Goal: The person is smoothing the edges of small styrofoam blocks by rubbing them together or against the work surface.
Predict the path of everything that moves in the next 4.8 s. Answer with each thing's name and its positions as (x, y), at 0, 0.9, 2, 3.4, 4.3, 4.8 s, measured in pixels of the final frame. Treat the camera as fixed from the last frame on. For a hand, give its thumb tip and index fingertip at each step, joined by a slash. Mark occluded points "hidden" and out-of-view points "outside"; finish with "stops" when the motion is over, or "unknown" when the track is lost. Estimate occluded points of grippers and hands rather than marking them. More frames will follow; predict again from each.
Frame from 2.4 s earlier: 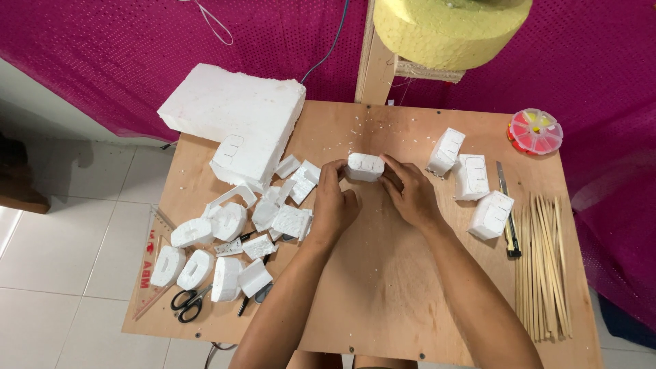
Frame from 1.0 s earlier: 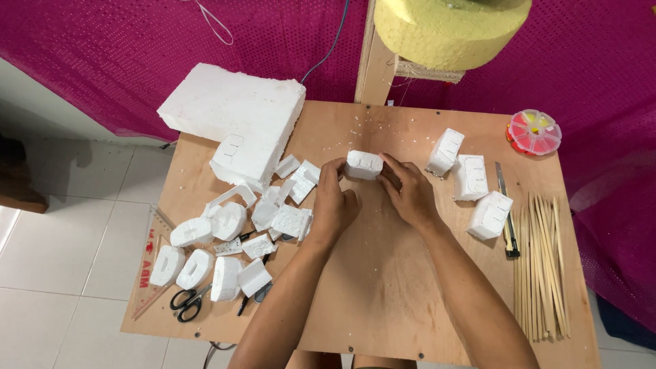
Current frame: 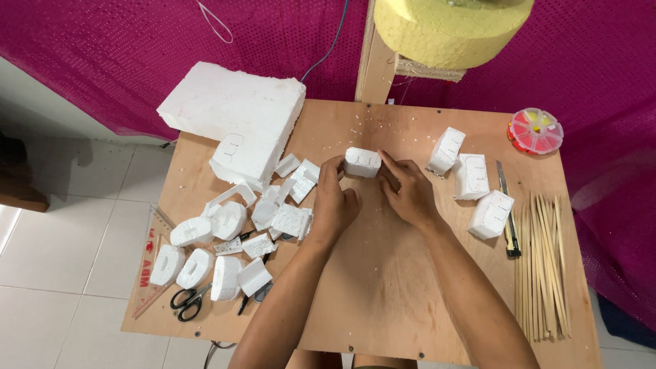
white styrofoam letter E block: (362, 162) (364, 153) (413, 172) (382, 237) (370, 226) (370, 227)
left hand: (347, 194)/(343, 157) (348, 196)/(341, 156) (327, 207)/(347, 197) (374, 267)/(373, 206) (355, 254)/(370, 209) (356, 255)/(372, 208)
right hand: (383, 180)/(378, 150) (390, 180)/(386, 148) (420, 188)/(433, 172) (380, 266)/(382, 209) (382, 235)/(385, 198) (382, 233)/(384, 201)

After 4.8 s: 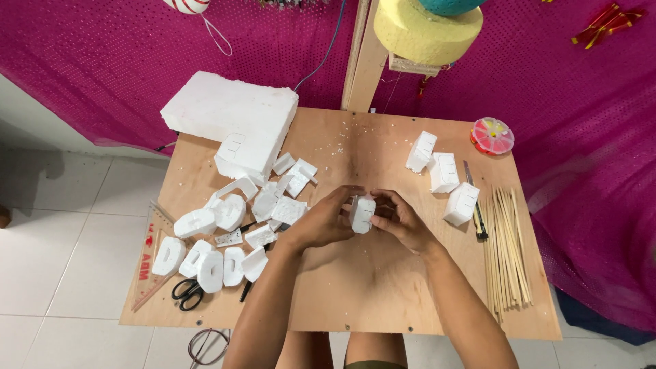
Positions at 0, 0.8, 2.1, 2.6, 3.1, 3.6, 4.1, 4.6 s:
white styrofoam letter E block: (362, 214) (363, 214) (364, 213) (364, 214) (364, 214) (364, 214) (360, 210) (343, 190)
small white styrofoam offcut: hidden hidden hidden hidden hidden hidden (376, 209) (389, 196)
left hand: (352, 237)/(364, 195) (353, 236)/(365, 196) (354, 235)/(365, 196) (354, 236)/(365, 196) (353, 236)/(367, 196) (352, 235)/(365, 195) (351, 233)/(362, 190) (343, 214)/(346, 166)
right hand: (372, 220)/(372, 193) (373, 218)/(373, 193) (373, 217)/(374, 195) (373, 218)/(372, 196) (374, 217)/(373, 196) (375, 217)/(374, 195) (378, 214)/(378, 193) (395, 198)/(396, 181)

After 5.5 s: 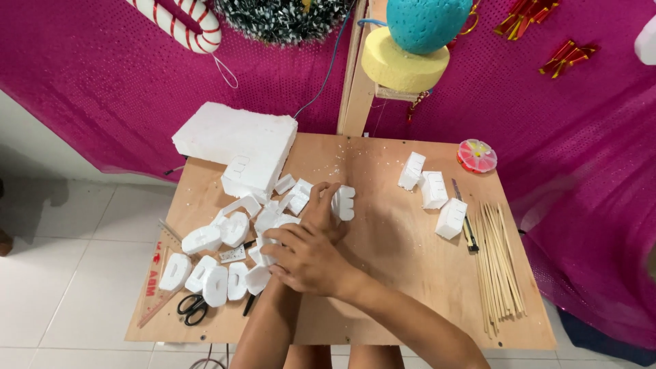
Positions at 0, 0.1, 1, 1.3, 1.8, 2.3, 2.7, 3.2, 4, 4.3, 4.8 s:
white styrofoam letter E block: (344, 203) (345, 201) (357, 211) (362, 214) (366, 217) (368, 219) (365, 216) (383, 194) (368, 182) stops
left hand: (346, 222)/(341, 185) (346, 221)/(340, 185) (362, 235)/(352, 190) (364, 244)/(350, 201) (359, 228)/(348, 216) (366, 239)/(356, 220) (371, 246)/(353, 223) (359, 239)/(357, 232) (378, 253)/(366, 252) stops
right hand: (271, 265)/(263, 249) (266, 252)/(260, 245) (357, 231)/(374, 203) (365, 234)/(374, 210) (381, 223)/(376, 202) (378, 227)/(378, 202) (372, 234)/(368, 199) (381, 206)/(390, 187) (367, 192)/(374, 171) stops

